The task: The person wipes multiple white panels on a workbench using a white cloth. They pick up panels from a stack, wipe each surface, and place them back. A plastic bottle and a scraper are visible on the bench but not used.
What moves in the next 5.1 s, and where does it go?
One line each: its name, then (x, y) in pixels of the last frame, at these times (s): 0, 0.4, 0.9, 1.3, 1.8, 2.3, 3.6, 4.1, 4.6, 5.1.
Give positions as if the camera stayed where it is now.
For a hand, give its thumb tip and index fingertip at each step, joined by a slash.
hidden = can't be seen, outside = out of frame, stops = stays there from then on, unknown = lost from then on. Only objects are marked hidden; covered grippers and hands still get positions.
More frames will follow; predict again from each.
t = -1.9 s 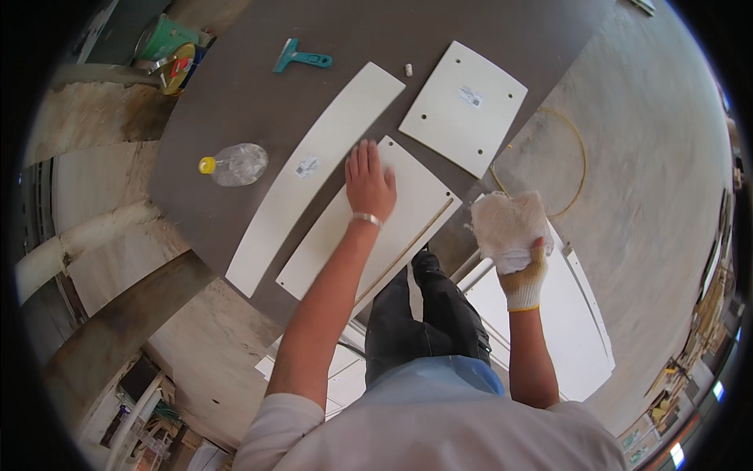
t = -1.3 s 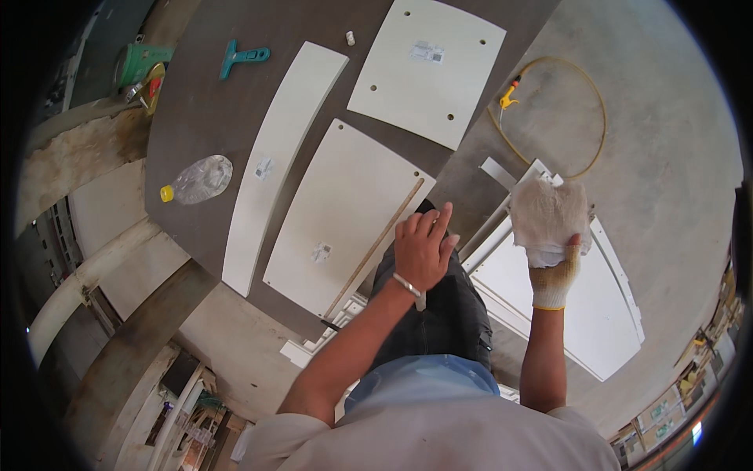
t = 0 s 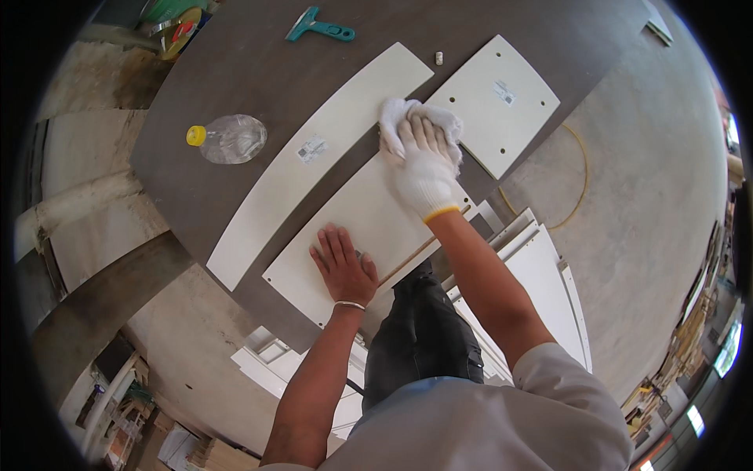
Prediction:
white wiping cloth: (420, 126) (446, 153) (455, 165) (456, 203) (398, 262) (443, 154) (275, 272) (290, 288) (311, 301) (380, 281)
left hand: (366, 255)/(339, 227) (364, 251)/(338, 223) (361, 251)/(336, 223) (357, 251)/(333, 224) (356, 251)/(332, 224) (383, 262)/(366, 227) (411, 266)/(412, 239) (414, 267)/(412, 242) (410, 268)/(405, 239) (326, 245)/(306, 215)
right hand: (407, 166)/(422, 134) (413, 168)/(426, 135) (420, 185)/(435, 151) (423, 240)/(438, 210) (392, 278)/(395, 245) (414, 179)/(419, 148) (298, 295)/(280, 297) (321, 318)/(301, 303) (339, 282)/(333, 273) (384, 312)/(367, 293)

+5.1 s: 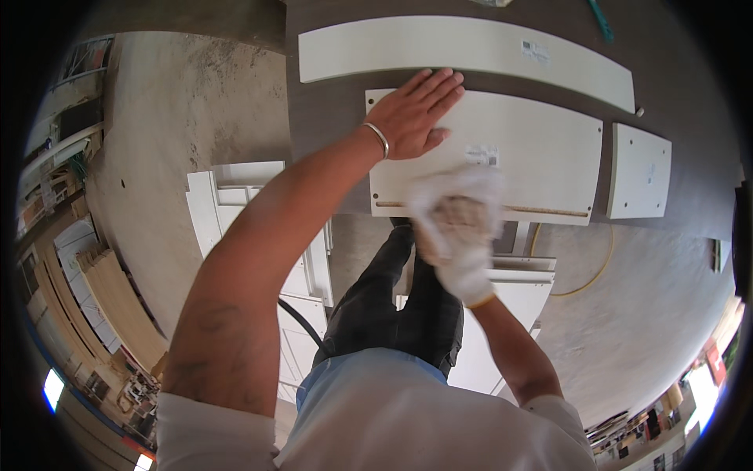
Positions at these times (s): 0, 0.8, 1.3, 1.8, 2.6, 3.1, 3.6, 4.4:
white wiping cloth: (456, 206) (388, 193) (466, 215) (388, 202) (564, 212) (555, 213) (580, 123) (593, 267)
wide white panel with groove: (494, 155) (494, 155) (494, 155) (494, 155) (494, 155) (494, 155) (483, 167) (477, 202)
left hand: (446, 128)/(460, 87) (447, 129)/(463, 89) (444, 129)/(461, 89) (430, 124)/(453, 84) (412, 122)/(443, 82) (410, 128)/(436, 85) (409, 139)/(434, 94) (472, 244)/(490, 217)
right hand: (431, 239)/(435, 207) (380, 234)/(366, 205) (445, 239)/(443, 214) (382, 241)/(376, 212) (519, 215)/(531, 197) (532, 218)/(554, 199) (550, 133)/(559, 115) (602, 291)/(599, 273)

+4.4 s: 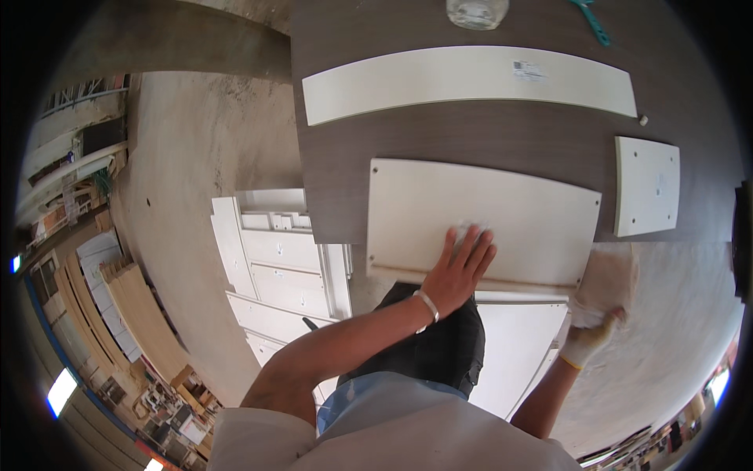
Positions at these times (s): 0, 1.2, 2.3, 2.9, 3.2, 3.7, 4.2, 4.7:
white wiping cloth: (604, 286) (522, 222) (546, 181) (596, 207) (588, 186) (578, 224) (536, 234) (532, 238)
wide white panel with groove: (485, 227) (492, 188) stops
left hand: (476, 270)/(493, 243) (445, 179)/(453, 140) (445, 179)/(446, 138) (447, 179)/(451, 138) (449, 185)/(454, 142) (449, 186)/(455, 145) (453, 184)/(461, 142) (459, 192)/(466, 149)
right hand: (611, 311)/(610, 292) (493, 234)/(515, 211) (503, 208)/(526, 193) (556, 214)/(581, 203) (557, 182)/(581, 172) (535, 230)/(560, 219) (482, 252)/(499, 230) (513, 245)/(527, 214)

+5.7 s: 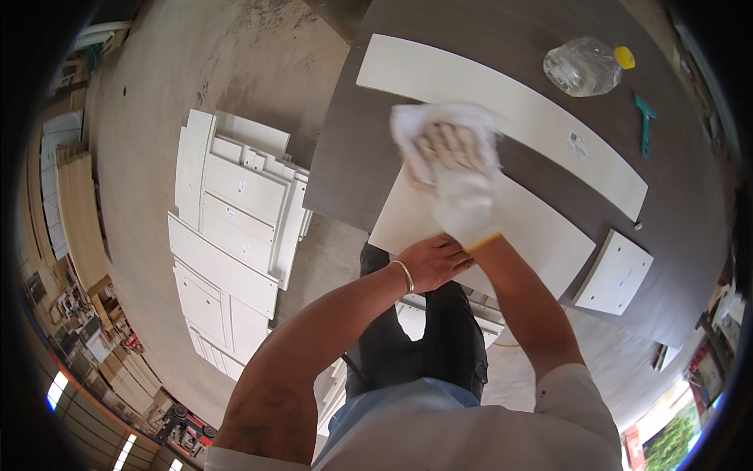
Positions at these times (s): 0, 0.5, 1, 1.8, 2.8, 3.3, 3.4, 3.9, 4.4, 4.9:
white wiping cloth: (445, 139) (383, 220) (383, 214) (403, 244) (380, 239) (372, 235) (386, 243) (476, 256) (622, 327) (617, 283)
left hand: (453, 273)/(478, 257) (453, 243)/(473, 232) (460, 262)/(486, 245) (467, 182)/(496, 158) (461, 174)/(492, 148) (447, 169)/(486, 144) (442, 167)/(484, 144) (435, 171)/(470, 142) (428, 176)/(461, 146) (437, 185)/(442, 143)
right hand: (424, 181)/(428, 146) (395, 224)/(371, 196) (432, 238)/(413, 226) (397, 274)/(386, 252) (376, 267)/(370, 239) (364, 260)/(372, 228) (382, 268)/(389, 236) (459, 275)/(473, 250) (620, 340)/(624, 327) (585, 253)/(584, 243)

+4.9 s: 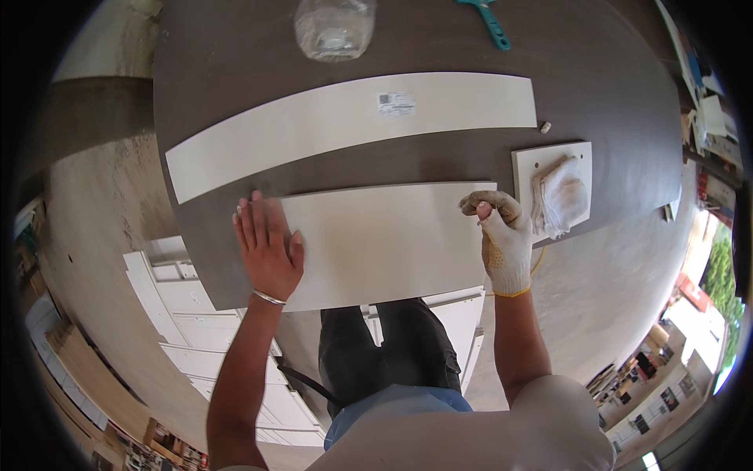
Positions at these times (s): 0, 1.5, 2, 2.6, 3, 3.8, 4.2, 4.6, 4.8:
small white filler stick: (546, 127) (546, 127) (440, 135) (272, 176) (267, 183) (273, 192) (272, 190) (274, 186) (266, 195)
left hand: (296, 232)/(273, 198) (283, 249)/(250, 218) (279, 244)/(240, 219) (279, 236)/(241, 213) (282, 234)/(247, 219) (289, 231)/(257, 216) stops
right hand: (479, 207)/(473, 196) (564, 144)/(567, 134) (564, 121)/(567, 105) (261, 182)/(256, 175) (265, 188)/(247, 178) (274, 194)/(254, 196) (271, 189)/(252, 190) (271, 186)/(257, 187) (263, 193)/(247, 198)

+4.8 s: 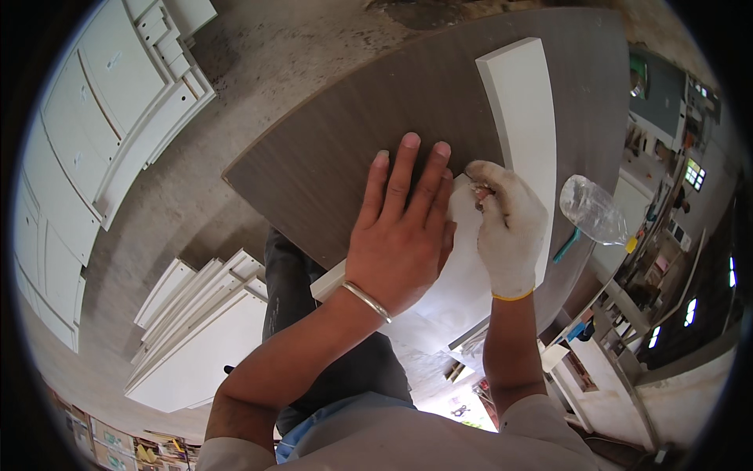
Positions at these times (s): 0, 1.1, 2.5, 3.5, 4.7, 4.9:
left hand: (443, 225)/(442, 179) (447, 227)/(445, 181) (435, 218)/(461, 179) (453, 219)/(449, 186) (455, 223)/(452, 190) (456, 224)/(452, 191)
right hand: (490, 192)/(474, 166) (495, 186)/(475, 163) (479, 182)/(470, 182) (485, 180)/(483, 172) (481, 184)/(483, 184) (486, 189)/(482, 190)

